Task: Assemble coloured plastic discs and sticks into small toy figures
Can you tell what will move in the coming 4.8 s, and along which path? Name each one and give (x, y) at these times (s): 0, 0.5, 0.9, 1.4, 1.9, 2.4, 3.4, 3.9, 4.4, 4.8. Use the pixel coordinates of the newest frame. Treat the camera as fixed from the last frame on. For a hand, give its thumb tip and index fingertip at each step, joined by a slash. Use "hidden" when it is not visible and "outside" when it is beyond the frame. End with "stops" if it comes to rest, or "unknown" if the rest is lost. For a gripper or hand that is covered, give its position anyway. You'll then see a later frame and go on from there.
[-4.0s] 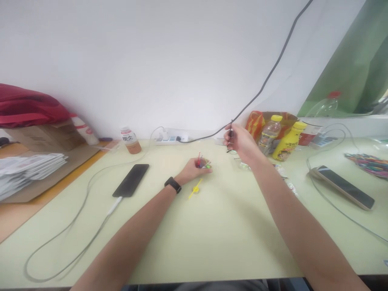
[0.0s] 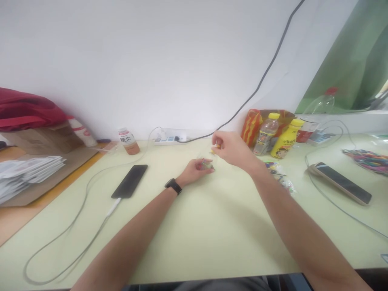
clear zip bag of colourful toys: (207, 165) (207, 165) (209, 166) (206, 200) (214, 192) (216, 191) (209, 205) (212, 209) (212, 213) (207, 212)
yellow disc-and-stick toy: (215, 148) (211, 162) hidden hidden hidden hidden hidden hidden hidden hidden
left hand: (214, 171)/(213, 162) (214, 171)/(213, 165) (215, 170)/(214, 162) (213, 192)/(215, 184) (206, 182)/(208, 178) (214, 197)/(215, 187) (209, 186)/(209, 184) (209, 189)/(209, 187) (208, 195)/(208, 192) (201, 192)/(202, 186)
right hand: (217, 149)/(216, 147) (214, 151)/(214, 149) (216, 135)/(219, 136) (225, 164)/(217, 165) (223, 175)/(224, 176) (224, 176)/(224, 178) (215, 191)/(219, 189) (215, 194)/(219, 188) (213, 189)/(218, 189) (215, 188)/(218, 188)

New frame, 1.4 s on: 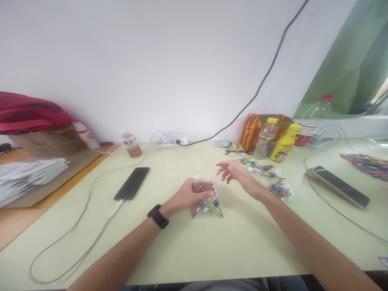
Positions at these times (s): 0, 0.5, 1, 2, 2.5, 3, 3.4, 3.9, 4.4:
clear zip bag of colourful toys: (207, 202) (214, 194) (217, 194) (210, 208) (213, 211) (213, 215) (207, 214) (209, 209) (211, 205)
left hand: (214, 194)/(215, 187) (207, 184)/(209, 181) (214, 200)/(215, 189) (210, 188)/(210, 186) (210, 192)/(210, 190) (209, 198)/(209, 195) (202, 194)/(203, 188) (209, 190)/(205, 185) (203, 184)/(204, 179)
right hand: (226, 167)/(217, 168) (224, 178)/(225, 179) (224, 178)/(224, 180) (216, 193)/(219, 192) (216, 196)/(219, 191) (214, 192)/(218, 191) (215, 190)/(218, 191) (215, 193)/(216, 188) (220, 182)/(216, 178)

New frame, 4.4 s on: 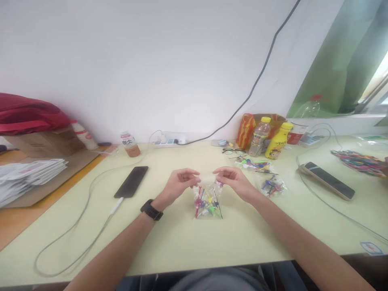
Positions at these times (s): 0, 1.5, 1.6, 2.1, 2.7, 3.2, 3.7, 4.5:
right hand: (216, 178)/(213, 174) (210, 181)/(211, 185) (212, 180)/(213, 185) (217, 178)/(220, 182) (213, 184)/(213, 181) (215, 181)/(214, 178) (220, 177)/(215, 177) (217, 176)/(216, 175)

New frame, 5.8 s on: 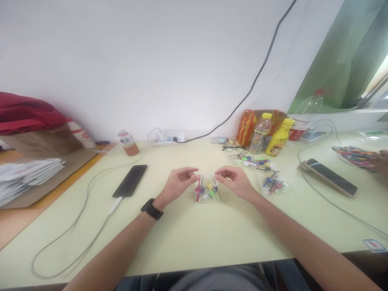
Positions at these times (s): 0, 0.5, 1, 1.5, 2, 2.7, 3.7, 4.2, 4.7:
clear zip bag of colourful toys: (208, 190) (212, 196) (211, 201) (206, 199) (212, 196) (244, 178) (251, 180) stops
left hand: (199, 178)/(199, 174) (203, 181)/(201, 185) (207, 186)/(208, 188) (202, 183)/(197, 188) (198, 179)/(193, 184) (191, 173)/(200, 177) (202, 188)/(210, 184) (207, 196)/(208, 178) (206, 195)/(207, 177)
right hand: (215, 177)/(215, 176) (212, 181)/(212, 183) (209, 185)/(209, 190) (214, 181)/(219, 188) (215, 180)/(214, 184) (225, 188)/(225, 192) (216, 195)/(214, 196) (214, 192)/(208, 181) (213, 191)/(209, 178)

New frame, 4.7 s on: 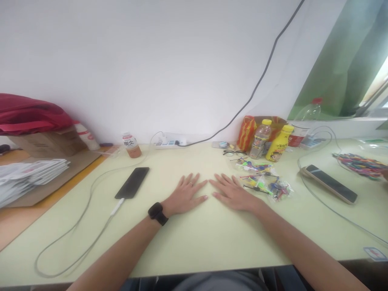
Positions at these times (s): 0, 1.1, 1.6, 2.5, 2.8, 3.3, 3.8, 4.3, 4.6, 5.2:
second clear plastic toy bag: (256, 168) (256, 168) (256, 168) (256, 168) (248, 165) (216, 162) (203, 161) hidden hidden hidden
black plastic disc: hidden hidden hidden hidden hidden (210, 159) (198, 169) (184, 179) (180, 173) (178, 170)
black plastic stick: hidden hidden hidden hidden hidden (208, 159) (197, 168) (184, 179) (184, 175) (182, 167)
blue plastic disc: hidden hidden hidden hidden hidden (221, 160) (203, 186) stops
red disc-and-stick toy: hidden hidden hidden hidden hidden (222, 163) (209, 197) stops
green disc-and-stick toy: hidden hidden hidden hidden hidden (217, 165) (205, 191) stops

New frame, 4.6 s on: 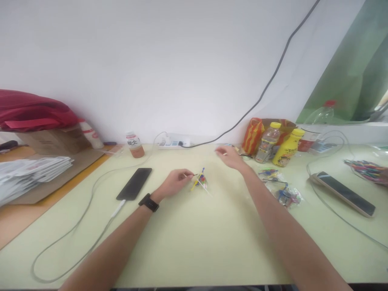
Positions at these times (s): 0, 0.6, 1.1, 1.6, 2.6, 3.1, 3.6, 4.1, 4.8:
black plastic disc: (184, 175) (182, 172) (189, 169) (181, 172) hidden hidden (183, 171) stops
black plastic stick: (187, 177) (186, 168) (190, 170) (200, 166) (201, 169) (202, 171) (202, 171) hidden hidden
yellow plastic disc: (195, 182) (195, 182) (195, 182) (195, 182) (193, 170) (192, 174) (188, 171) stops
yellow plastic stick: (193, 187) (193, 187) (193, 187) (193, 187) (195, 168) (204, 166) hidden hidden hidden
blue plastic disc: (201, 178) (201, 178) (201, 178) (201, 178) (201, 178) (201, 178) (206, 189) (200, 170) (185, 178)
blue plastic stick: (202, 174) (202, 174) (202, 174) (202, 174) (202, 174) (202, 174) (206, 191) (198, 169) (199, 170)
red disc-and-stick toy: (203, 181) (203, 181) (203, 181) (203, 181) (203, 181) (203, 181) (212, 199) (185, 193) (185, 193)
white disc-and-stick toy: (204, 187) (204, 187) (204, 187) (204, 187) (204, 187) (204, 187) (215, 205) (191, 201) (191, 201)
left hand: (194, 177)/(195, 179) (182, 169)/(187, 171) (190, 172)/(191, 168) (188, 173)/(187, 174) (194, 174)/(196, 170) (193, 177)/(194, 175) (186, 172)/(188, 167) (193, 173)/(195, 172) (187, 180)/(185, 181)
right hand: (218, 154)/(214, 153) (193, 176)/(192, 179) (191, 171)/(190, 170) (198, 170)/(196, 169) (195, 170)/(195, 170) (208, 171)/(204, 167) (210, 190)/(205, 192) (201, 178)/(203, 177) (199, 174)/(196, 172)

